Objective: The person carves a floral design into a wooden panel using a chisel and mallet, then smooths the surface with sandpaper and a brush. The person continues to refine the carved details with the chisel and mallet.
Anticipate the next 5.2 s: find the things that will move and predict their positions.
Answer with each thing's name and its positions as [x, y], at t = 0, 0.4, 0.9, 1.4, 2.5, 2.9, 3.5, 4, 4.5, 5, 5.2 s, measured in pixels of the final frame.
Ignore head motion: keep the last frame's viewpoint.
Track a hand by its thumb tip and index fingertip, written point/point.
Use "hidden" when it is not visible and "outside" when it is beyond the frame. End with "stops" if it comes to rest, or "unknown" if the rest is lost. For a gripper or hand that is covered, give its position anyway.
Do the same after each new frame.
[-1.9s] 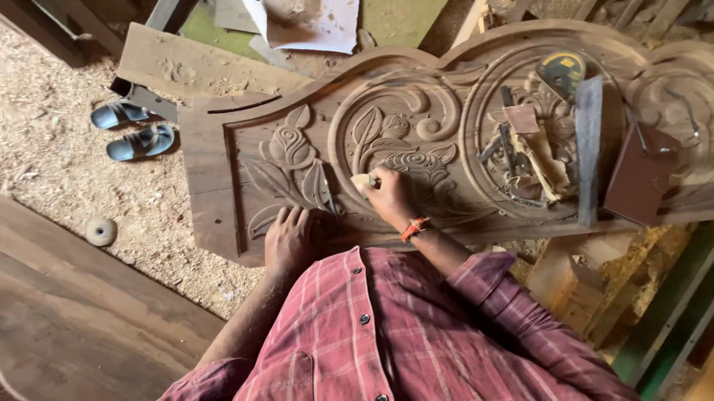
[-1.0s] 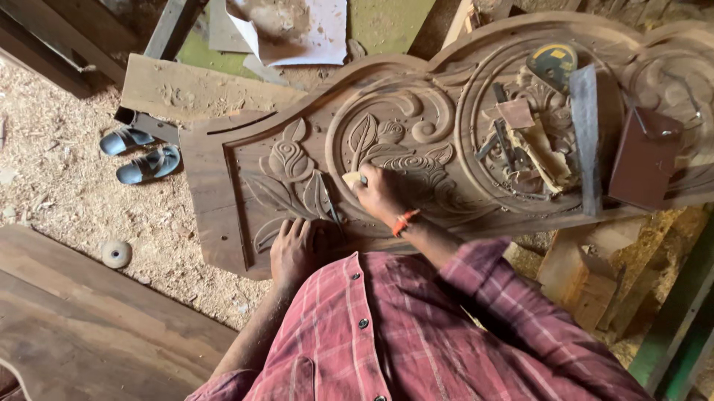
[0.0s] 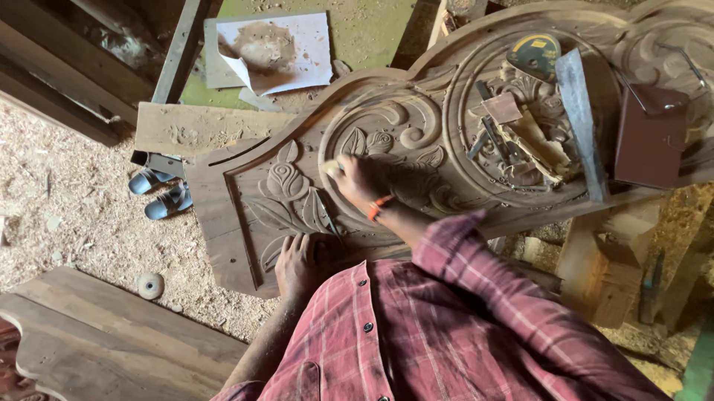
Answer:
small folded sandpaper piece: [331, 168] [335, 219] [320, 170] hidden [292, 143] [289, 141] hidden hidden [284, 137] [290, 154] [293, 161]
left hand: [324, 247]/[320, 241] [332, 218]/[346, 205] [328, 180]/[321, 167] [329, 164]/[318, 162] [327, 156]/[310, 158] [323, 149]/[308, 152] [332, 125]/[324, 128] [326, 139]/[318, 139] [324, 152]/[302, 141] [325, 149]/[302, 141] [329, 166]/[313, 166]
right hand: [333, 171]/[337, 171] [343, 213]/[341, 228] [448, 159]/[453, 154] stops

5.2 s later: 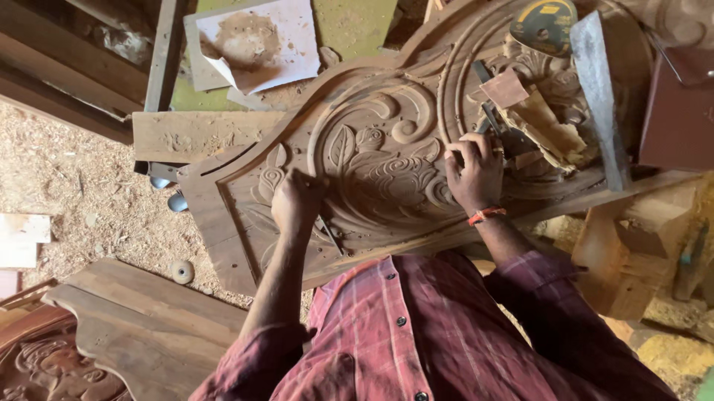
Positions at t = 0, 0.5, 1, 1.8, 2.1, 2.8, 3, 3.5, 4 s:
small folded sandpaper piece: [285, 171] [293, 186] [297, 188] [287, 157] [412, 215] [482, 149] [485, 149] [485, 155] [602, 46]
left hand: [323, 172]/[307, 174] [329, 186]/[318, 194] [330, 191]/[321, 194] [316, 167]/[311, 172] [405, 231]/[404, 221] [291, 242]/[271, 237] [290, 241]/[270, 232] [285, 240]/[270, 233] [299, 238]/[293, 238]
right hand: [449, 153]/[454, 148] [449, 155]/[454, 150] [449, 157]/[453, 153] [454, 156]/[458, 152] [432, 227]/[421, 205] [481, 152]/[479, 137] [480, 148]/[477, 134] [473, 154]/[471, 139] [597, 49]/[623, 22]

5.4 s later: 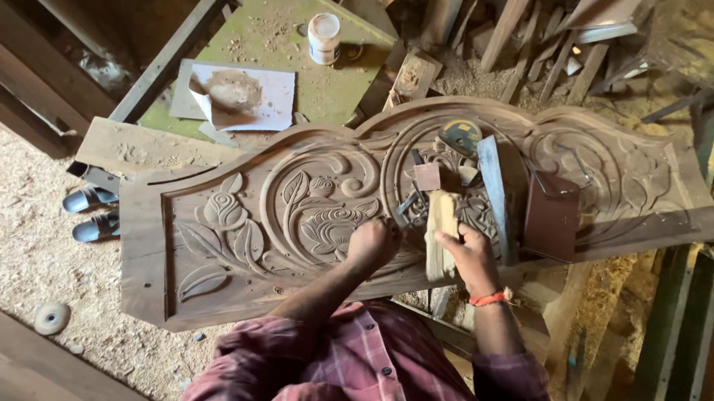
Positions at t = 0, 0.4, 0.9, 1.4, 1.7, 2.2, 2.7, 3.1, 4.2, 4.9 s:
yellowish dusting brush: [442, 232] [380, 257] [388, 231] [374, 209] [350, 218] [393, 241] [329, 243] [304, 239] [300, 212] [287, 204]
left hand: [403, 233]/[393, 240] [350, 248]/[350, 246] [316, 262]/[313, 259] [244, 260]/[241, 248] [243, 260]/[241, 247] [238, 257]/[240, 246] [238, 259]/[239, 246] [240, 259]/[241, 245] [240, 268]/[241, 248] [243, 269]/[240, 251]
right hand: [438, 234]/[436, 229] [402, 254]/[373, 256] [373, 232]/[373, 226] [359, 206]/[360, 201] [341, 214]/[341, 211] [372, 239]/[377, 240] [322, 238]/[324, 236] [299, 240]/[302, 234] [294, 208]/[296, 203] [279, 209]/[286, 205]

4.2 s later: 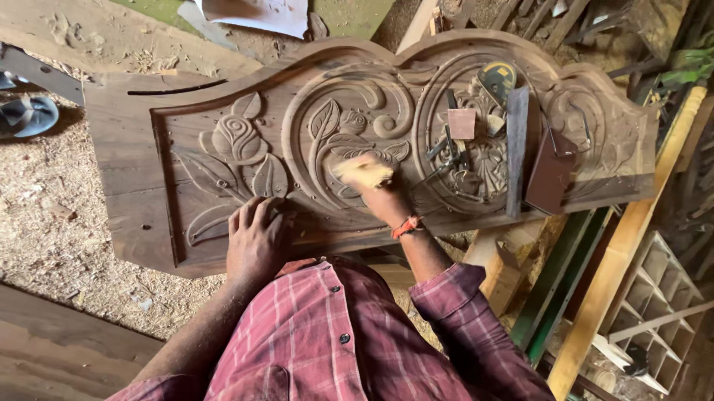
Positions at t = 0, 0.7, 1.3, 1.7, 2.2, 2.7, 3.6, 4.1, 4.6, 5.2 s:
yellowish dusting brush: [365, 173] [346, 161] [322, 129] [367, 115] [402, 90] [351, 124] [426, 104] [423, 104] [437, 108] [398, 106]
left hand: [292, 233]/[290, 210] [295, 234]/[290, 213] [300, 235]/[295, 214] [299, 236]/[295, 213] [303, 236]/[297, 211] [304, 232]/[299, 210] [303, 230]/[298, 207] [303, 225]/[299, 204] [303, 225]/[300, 203] [295, 182]/[280, 158]
right hand: [359, 168]/[359, 161] [338, 166]/[344, 161] [314, 131]/[313, 116] [360, 108]/[367, 100] [378, 91]/[385, 90] [352, 107]/[358, 106] [409, 107]/[414, 101] [422, 98]/[425, 99] [433, 96]/[441, 91] [381, 100]/[385, 98]

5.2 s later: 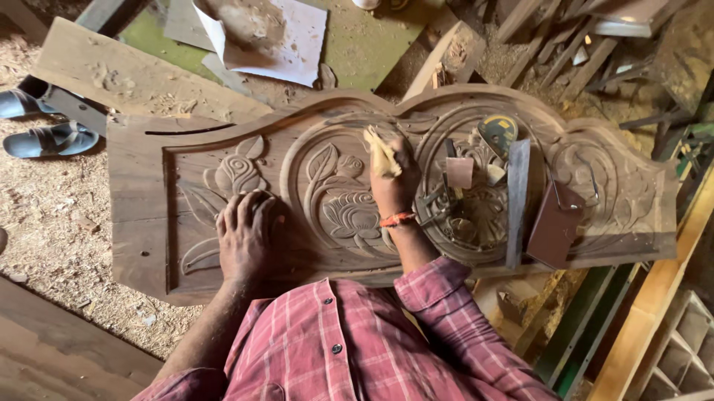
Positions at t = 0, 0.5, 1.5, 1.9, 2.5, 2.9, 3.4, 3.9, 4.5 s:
yellowish dusting brush: [382, 153] [326, 170] [335, 203] [396, 212] [423, 246] [465, 260] [417, 249] [385, 223] [342, 165]
left hand: [279, 217]/[268, 194] [281, 217]/[270, 196] [281, 214]/[270, 193] [280, 212]/[270, 192] [262, 218]/[266, 208] [254, 214]/[260, 210] [256, 217]/[262, 210] [271, 227]/[273, 217] [287, 237]/[290, 220]
right hand: [365, 146]/[369, 144] [314, 177]/[316, 169] [330, 213]/[337, 218] [382, 224]/[385, 229] [408, 249]/[411, 257] [444, 250]/[450, 245] [400, 242]/[403, 235] [367, 226]/[369, 221] [331, 164]/[335, 154]

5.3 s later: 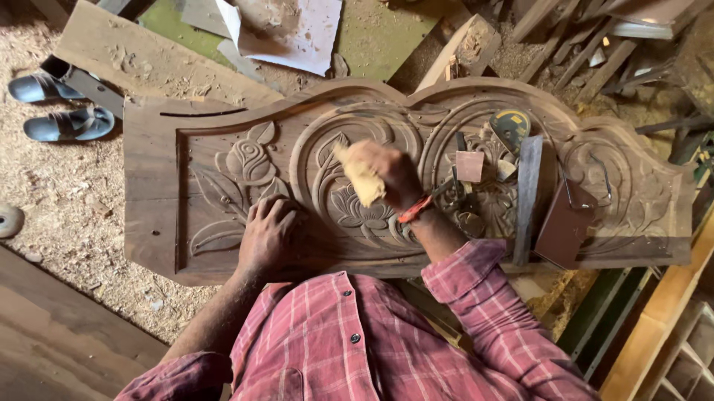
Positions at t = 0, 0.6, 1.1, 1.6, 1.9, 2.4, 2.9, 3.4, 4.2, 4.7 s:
thin metal chisel: [443, 189] [443, 189] [443, 189] [443, 189] [443, 189] [443, 189] [461, 211] [432, 238] [335, 175] [337, 185]
yellowish dusting brush: [359, 173] [378, 138] [325, 186] [327, 188] [366, 214] [521, 204] [532, 199] stops
long wooden mallet stick: [528, 198] [528, 198] [528, 198] [528, 198] [528, 198] [528, 198] [528, 198] [557, 176] [535, 176] [476, 189]
left hand: [301, 234]/[303, 212] [298, 232]/[301, 213] [300, 234]/[296, 214] [280, 223]/[278, 219] [288, 233]/[289, 231] [379, 235]/[379, 231] [445, 221]/[436, 222] [394, 258]/[390, 264] [341, 180]/[336, 174] [345, 182]/[336, 181]
right hand: [353, 158]/[351, 157] [357, 143]/[365, 137] [313, 188]/[310, 167] [315, 197]/[321, 186] [363, 233]/[367, 227] [513, 215]/[527, 204] [522, 217]/[527, 206] [527, 207]/[547, 193] [527, 211]/[537, 191] [480, 225]/[487, 194]

